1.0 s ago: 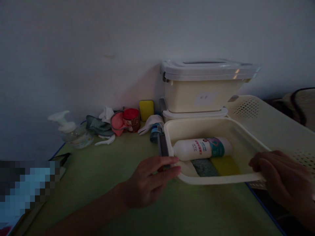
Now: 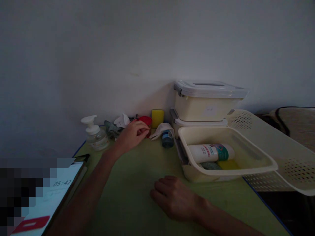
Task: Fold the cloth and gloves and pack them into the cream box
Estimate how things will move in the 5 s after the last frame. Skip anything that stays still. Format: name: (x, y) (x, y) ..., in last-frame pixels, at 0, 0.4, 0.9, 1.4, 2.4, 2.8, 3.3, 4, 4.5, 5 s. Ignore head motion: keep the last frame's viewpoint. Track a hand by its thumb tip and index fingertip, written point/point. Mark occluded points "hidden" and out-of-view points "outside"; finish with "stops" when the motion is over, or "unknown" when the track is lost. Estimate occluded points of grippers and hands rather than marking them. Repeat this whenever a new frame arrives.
white spray trigger head with tube: (126, 146) (126, 146) (126, 146) (126, 146) (126, 146) (126, 146) (126, 146) (135, 144) (115, 121) (134, 125)
pink cloth with grey trim: (134, 129) (134, 129) (134, 129) (134, 129) (130, 128) (127, 120) (129, 123) stops
left hand: (147, 130)/(150, 132) (140, 130)/(142, 132) (131, 124)/(133, 122) (99, 112)/(89, 102) (129, 132)/(126, 134) (124, 120)/(125, 121) (119, 139)/(127, 137) (133, 142)/(139, 139) (124, 123)/(128, 104) (137, 126)/(137, 112)
right hand: (154, 196)/(156, 199) (161, 191)/(155, 190) (162, 192)/(155, 191) (161, 189)/(155, 191) (160, 188)/(155, 192) (159, 189)/(154, 192) (159, 188)/(154, 191) (162, 179)/(153, 179) (165, 173)/(164, 160) (166, 183)/(149, 187)

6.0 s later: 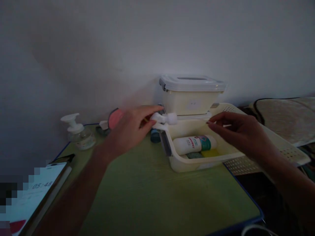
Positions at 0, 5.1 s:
right hand: (207, 124)/(209, 127) (217, 144)/(210, 147)

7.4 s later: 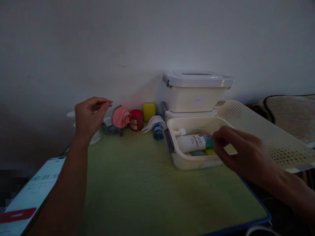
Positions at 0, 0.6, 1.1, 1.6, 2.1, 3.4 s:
clear pump bottle: (93, 134) (93, 134) (96, 132) (102, 127) (144, 143) (146, 144)
left hand: (110, 102)/(113, 103) (92, 122)/(76, 110) unknown
right hand: (217, 139)/(212, 144) (148, 177)/(144, 183) (149, 171)/(145, 177) (148, 169)/(145, 172) (153, 157)/(142, 152) (156, 148)/(141, 154)

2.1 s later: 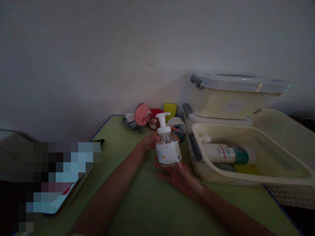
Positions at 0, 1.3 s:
right hand: (177, 163)/(163, 154) (179, 153)/(161, 156)

